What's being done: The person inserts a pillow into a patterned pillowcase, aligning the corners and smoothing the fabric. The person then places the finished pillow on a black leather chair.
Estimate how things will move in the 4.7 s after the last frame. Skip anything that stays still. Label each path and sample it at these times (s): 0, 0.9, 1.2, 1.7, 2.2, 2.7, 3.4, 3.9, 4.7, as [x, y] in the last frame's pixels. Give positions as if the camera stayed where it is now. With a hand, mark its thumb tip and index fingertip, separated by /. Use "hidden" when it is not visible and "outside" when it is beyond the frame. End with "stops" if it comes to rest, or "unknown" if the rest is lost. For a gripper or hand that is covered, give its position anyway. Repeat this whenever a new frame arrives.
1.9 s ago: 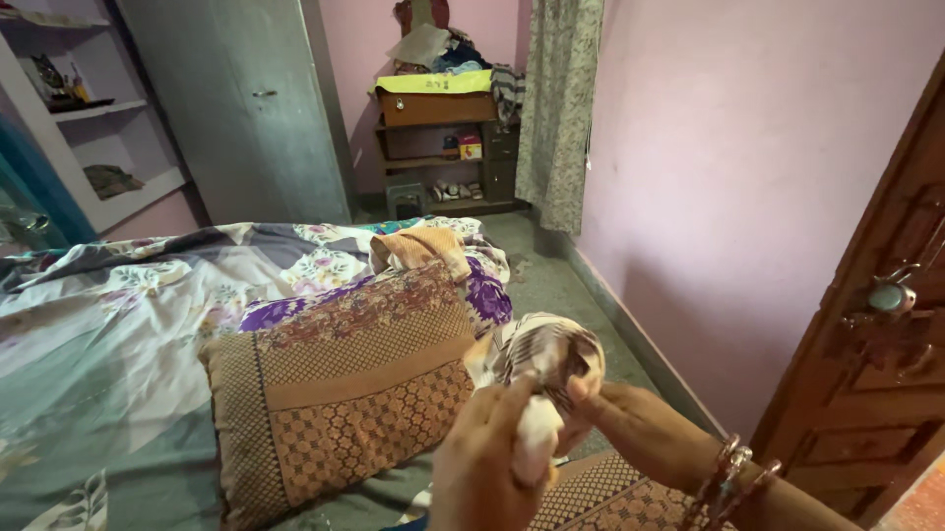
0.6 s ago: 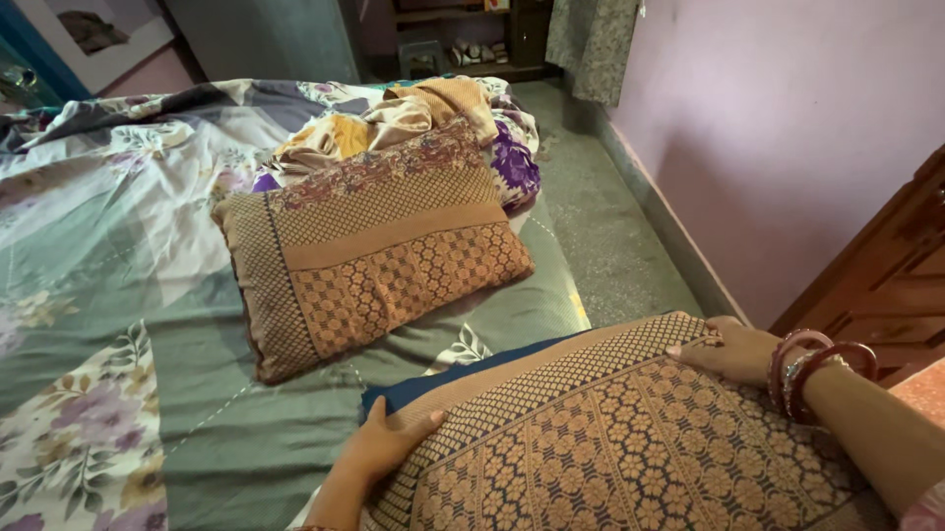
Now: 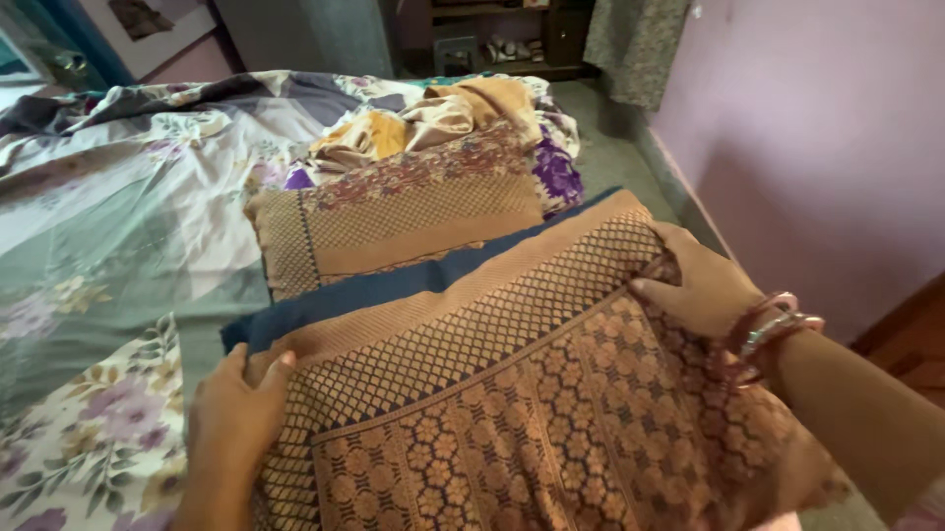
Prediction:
copper patterned pillow with navy border: [495, 391] [454, 400] [454, 400] [454, 400] [454, 400] [454, 400] [454, 400] [454, 400] [461, 384]
left hand: [288, 361]/[239, 351] [430, 390]/[409, 351] [430, 395]/[405, 353] [350, 442]/[290, 415] [463, 457]/[424, 395] [395, 282]/[375, 242] [446, 235]/[405, 178] [365, 385]/[309, 343] [309, 425]/[282, 441]
right hand: [641, 287]/[656, 229] [445, 420]/[435, 367] [441, 403]/[436, 340] [561, 390]/[593, 341] [516, 451]/[507, 377] [511, 374]/[511, 318] [517, 355]/[507, 331] [529, 378]/[536, 322] [613, 356]/[628, 347]

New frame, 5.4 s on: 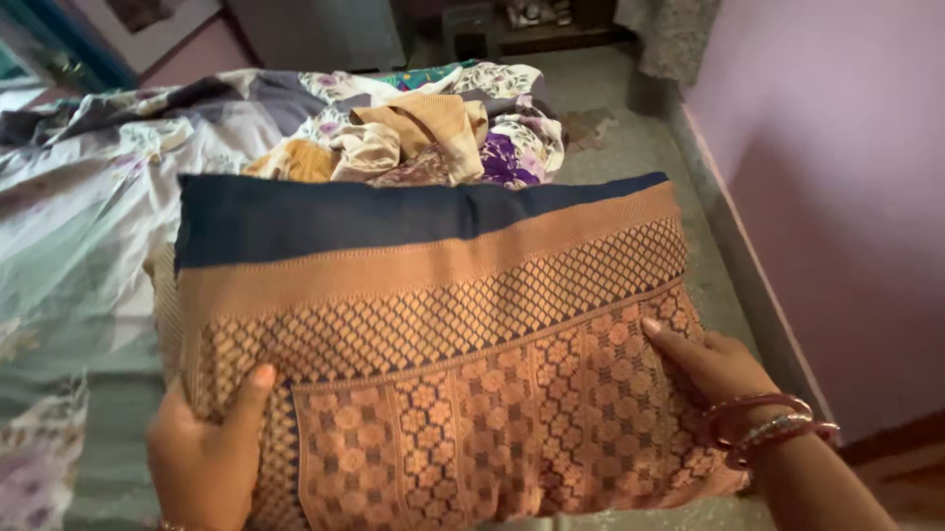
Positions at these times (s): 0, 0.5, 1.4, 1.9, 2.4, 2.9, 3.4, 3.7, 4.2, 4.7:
copper patterned pillow with navy border: [443, 354] [553, 298] outside hidden hidden hidden hidden hidden hidden hidden
left hand: [268, 373]/[230, 368] [312, 333]/[279, 340] outside unknown
right hand: [651, 327]/[672, 369] [693, 251]/[700, 275] [510, 300]/[503, 298] outside unknown

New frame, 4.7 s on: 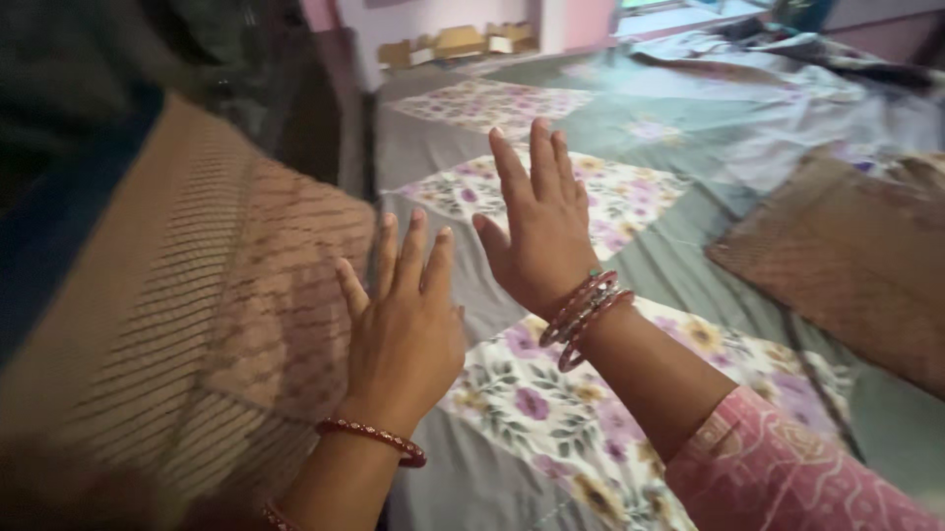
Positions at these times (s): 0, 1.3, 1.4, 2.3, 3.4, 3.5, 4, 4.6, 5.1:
copper patterned pillow with maroon floral border: [849, 258] [849, 258] [849, 258] [884, 287] outside outside outside outside outside
left hand: [455, 310]/[441, 234] [914, 287]/[889, 215] [923, 280]/[889, 211] outside outside outside outside outside outside
right hand: [481, 222]/[497, 132] outside outside outside outside outside outside outside outside

